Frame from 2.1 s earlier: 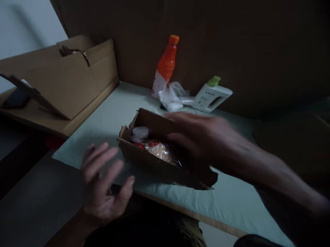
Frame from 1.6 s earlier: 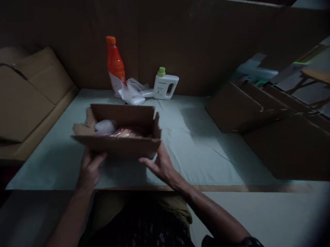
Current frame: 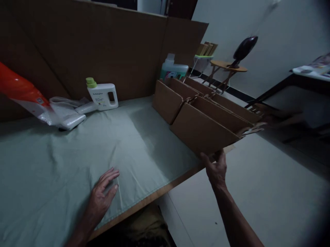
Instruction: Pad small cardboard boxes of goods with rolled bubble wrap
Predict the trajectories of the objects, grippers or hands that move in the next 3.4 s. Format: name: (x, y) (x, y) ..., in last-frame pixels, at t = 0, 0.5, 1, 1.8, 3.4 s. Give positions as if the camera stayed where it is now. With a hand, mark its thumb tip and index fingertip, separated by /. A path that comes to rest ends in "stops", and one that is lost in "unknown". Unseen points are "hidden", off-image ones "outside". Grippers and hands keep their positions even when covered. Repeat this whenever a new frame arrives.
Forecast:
left hand: (116, 183)/(119, 175) (112, 187)/(118, 180) (112, 188)/(118, 182) (114, 187)/(121, 181) unknown
right hand: (200, 151)/(214, 143) (198, 141)/(214, 138) (176, 141)/(181, 131) (134, 147)/(131, 143) (96, 146)/(93, 142)

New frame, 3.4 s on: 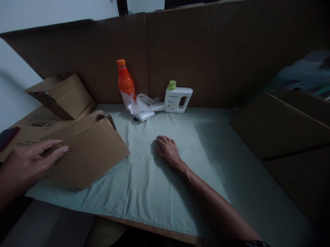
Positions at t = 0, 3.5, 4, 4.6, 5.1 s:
cardboard box with white carton: hidden (122, 139) (146, 117) (143, 117) (139, 120)
right hand: (156, 147)/(154, 142) (150, 166)/(151, 140) (160, 134)/(164, 122) (170, 141)/(167, 132) (214, 132)/(206, 122)

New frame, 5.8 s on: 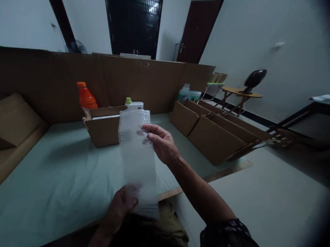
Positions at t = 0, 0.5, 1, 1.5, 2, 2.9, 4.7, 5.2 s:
cardboard box with white carton: (105, 128) (105, 128) (105, 128) (105, 128) (105, 128) (105, 128) (112, 152) (111, 153)
long bubble wrap strip: (138, 161) (129, 188) (130, 178) (129, 175) (128, 174) (125, 184) (133, 143) (133, 157)
left hand: (138, 194)/(139, 185) (121, 211)/(123, 198) (106, 206)/(110, 195) (117, 205)/(125, 195) (122, 188)/(123, 183) (122, 188)/(122, 180) (90, 163)/(97, 161) (92, 163)/(100, 159)
right hand: (146, 136)/(143, 128) (143, 165)/(139, 160) (136, 183)/(135, 170) (137, 201)/(131, 194) (137, 196)/(132, 189) (137, 191)/(132, 181) (140, 136)/(137, 140) (136, 157)/(131, 157)

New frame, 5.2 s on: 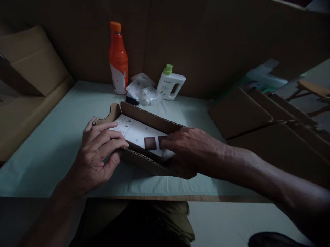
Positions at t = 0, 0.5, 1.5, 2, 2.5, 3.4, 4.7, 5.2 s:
cardboard box with white carton: (144, 144) (145, 144) (194, 134) (221, 115) (223, 114) stops
cardboard box with printed snack bags: (34, 63) (34, 63) (34, 63) (34, 63) (34, 63) (34, 63) hidden (86, 118)
left hand: (119, 150)/(129, 148) (118, 155)/(127, 145) (190, 163)/(174, 134) unknown
right hand: (171, 156)/(165, 154) (178, 149)/(173, 153) (212, 166)/(203, 151) (229, 136)/(225, 136) (216, 145)/(214, 147) (200, 146)/(196, 141) (142, 155)/(139, 141) (142, 154)/(142, 142)

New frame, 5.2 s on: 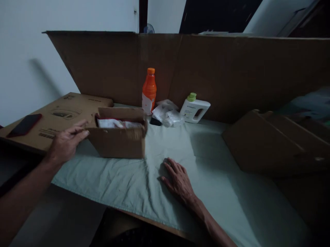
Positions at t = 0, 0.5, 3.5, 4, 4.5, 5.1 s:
cardboard box with printed snack bags: (120, 134) (141, 157) hidden hidden (175, 128) (174, 128)
bubble wrap sheet: hidden hidden (218, 158) (226, 165) (226, 165) (208, 157)
left hand: (91, 130)/(87, 134) (104, 150)/(115, 147) unknown
right hand: (162, 176)/(162, 164) (162, 197)/(170, 168) (226, 146)/(222, 148) (206, 182)/(205, 166) (187, 153)/(188, 141) (217, 179)/(205, 173)

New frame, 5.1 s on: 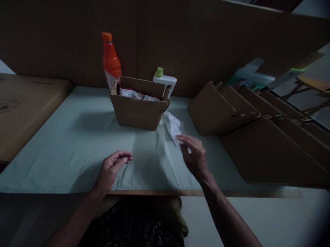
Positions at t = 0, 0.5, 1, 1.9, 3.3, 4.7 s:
bubble wrap sheet: (173, 127) (148, 152) (148, 152) (143, 155) (108, 167) (132, 169)
bubble wrap sheet: (179, 118) (179, 118) (179, 118) (175, 132) (148, 148) hidden
left hand: (130, 156)/(131, 154) (116, 128)/(110, 116) unknown
right hand: (178, 143)/(170, 140) (158, 138)/(159, 129) (161, 125)/(160, 119) (181, 132)/(177, 132) (154, 139)/(158, 142) (142, 161)/(145, 145)

